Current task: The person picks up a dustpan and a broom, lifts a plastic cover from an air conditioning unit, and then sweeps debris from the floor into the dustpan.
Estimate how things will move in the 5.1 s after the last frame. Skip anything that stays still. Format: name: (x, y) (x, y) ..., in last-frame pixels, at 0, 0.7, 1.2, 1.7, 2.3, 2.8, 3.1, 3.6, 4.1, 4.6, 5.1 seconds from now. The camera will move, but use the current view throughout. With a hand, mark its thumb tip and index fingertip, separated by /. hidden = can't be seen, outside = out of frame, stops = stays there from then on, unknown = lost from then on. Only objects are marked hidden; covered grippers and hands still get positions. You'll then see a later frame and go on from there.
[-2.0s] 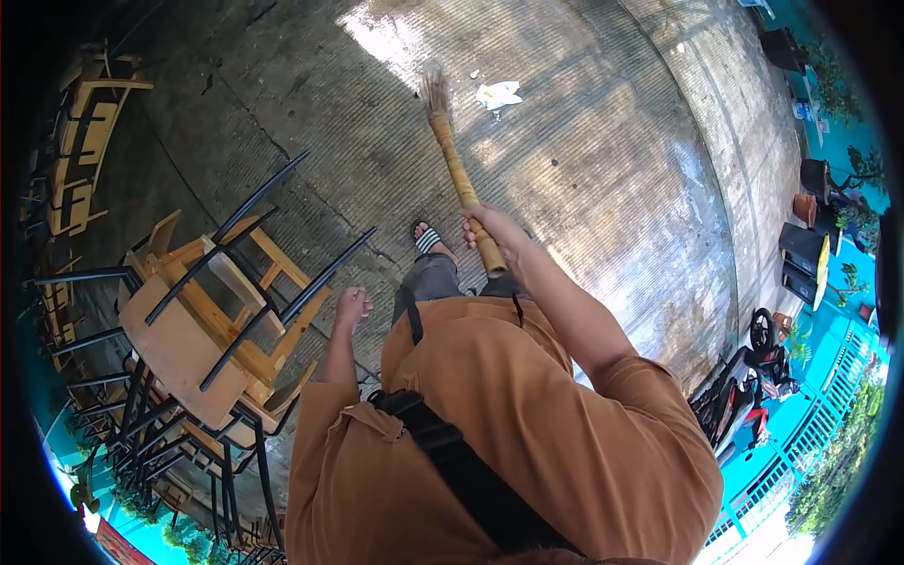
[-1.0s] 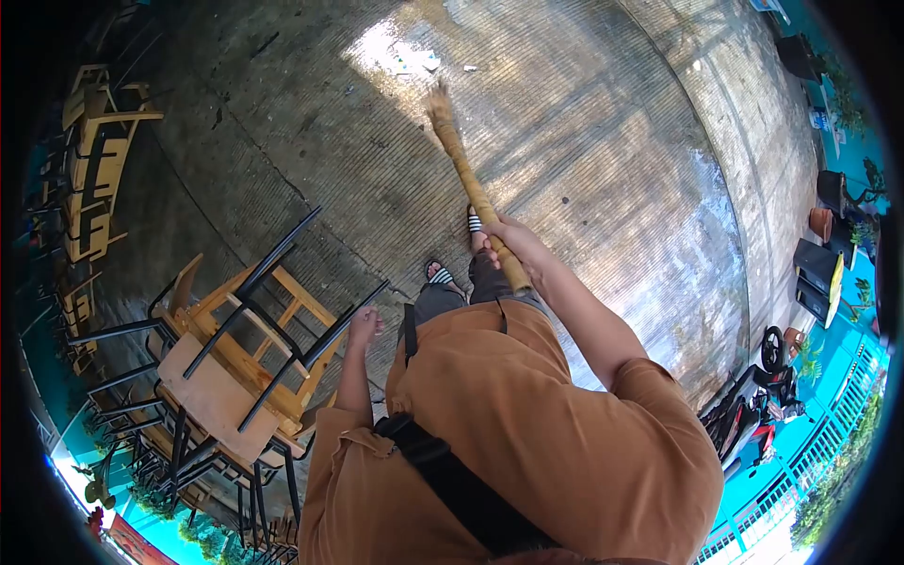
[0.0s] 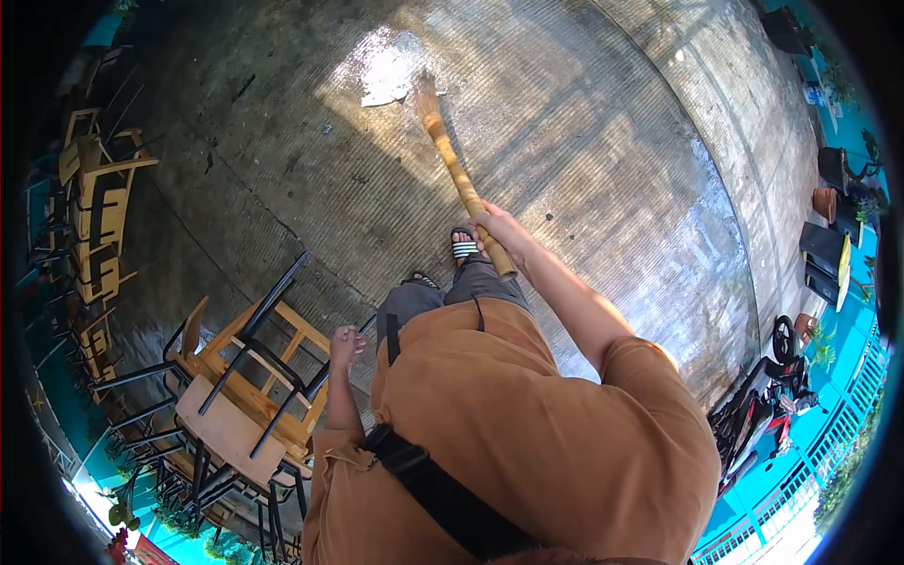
stick broom with wooden handle: (459, 175) (437, 151) (297, 100) (332, 101) (364, 28) (385, 17) (424, 25) outside (348, 54) (339, 41) (303, 28)
crumpled white and yellow wrapper: (384, 93) (384, 93) (207, 106) (296, 93) stops
left hand: (353, 328)/(355, 329) (347, 260)/(351, 263) (340, 288)/(347, 290) (338, 242)/(346, 243) (427, 185)/(436, 189) (500, 174)/(506, 174) (504, 172)/(508, 172) (502, 142)/(510, 141) (498, 134)/(506, 134) (507, 123)/(515, 125) (471, 107)/(480, 108)
right hand: (471, 221)/(470, 213) (419, 176)/(423, 182) (318, 112)/(330, 114) (374, 79)/(383, 78) (387, 1)/(384, 7) outside outside outside (371, 24)/(370, 30) (366, 8)/(357, 16) (328, 17)/(323, 19)

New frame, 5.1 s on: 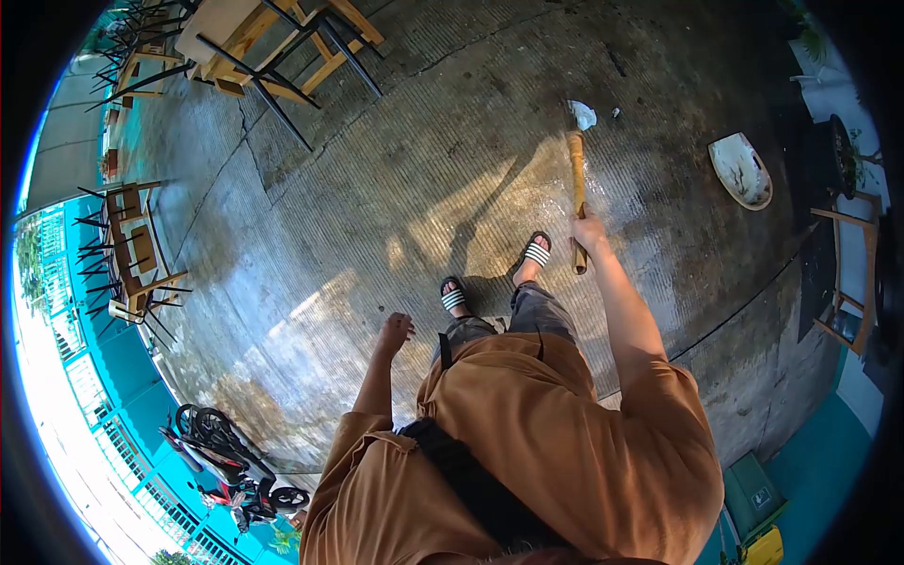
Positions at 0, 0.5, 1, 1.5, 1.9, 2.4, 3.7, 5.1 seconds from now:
stick broom with wooden handle: (578, 184) (581, 195) (662, 184) (656, 143) (639, 61) (587, 12) (705, 69) (712, 96)
crumpled white and yellow wrapper: (582, 114) (582, 114) (714, 121) (665, 117) stops
left hand: (408, 317)/(409, 321) (410, 307)/(411, 312) (418, 292)/(418, 298) (447, 193)/(446, 202) (447, 111)/(446, 121) (475, 56)/(471, 66) outside outside
right hand: (570, 218)/(580, 207) (601, 232)/(602, 223) (670, 224)/(668, 214) (672, 177)/(669, 176) (655, 93)/(654, 93) (608, 30)/(606, 33) (720, 88)/(719, 96) (708, 102)/(705, 106)

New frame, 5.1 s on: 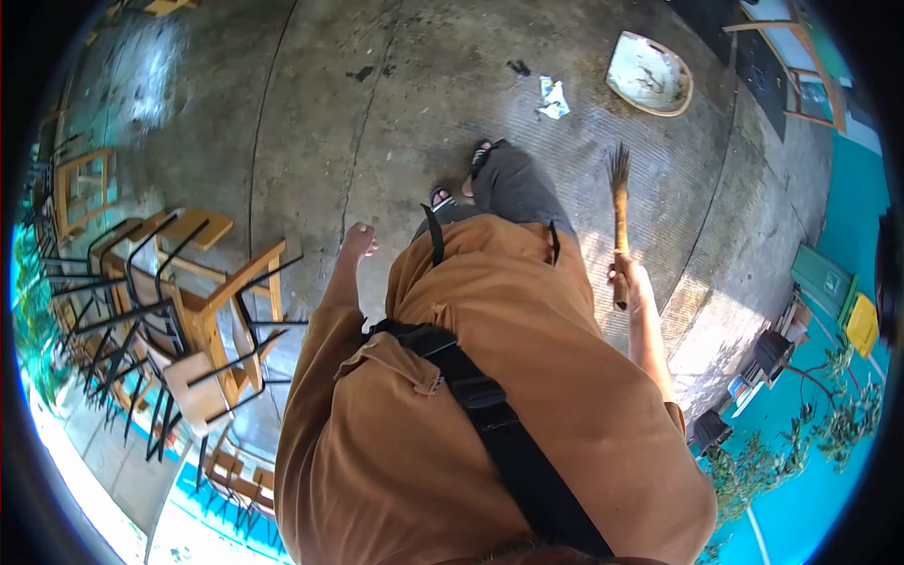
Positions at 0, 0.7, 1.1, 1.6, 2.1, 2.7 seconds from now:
stick broom with wooden handle: (620, 226) (627, 146) (631, 134) (574, 63) outside outside
crumpled white and yellow wrapper: (552, 97) (552, 97) (552, 97) (552, 97) outside outside
left hand: (372, 226)/(373, 232) (358, 160)/(345, 173) (345, 46)/(337, 61) outside outside outside
right hand: (618, 250)/(616, 256) (615, 143)/(612, 149) (618, 132)/(615, 135) (564, 60)/(559, 67) outside outside

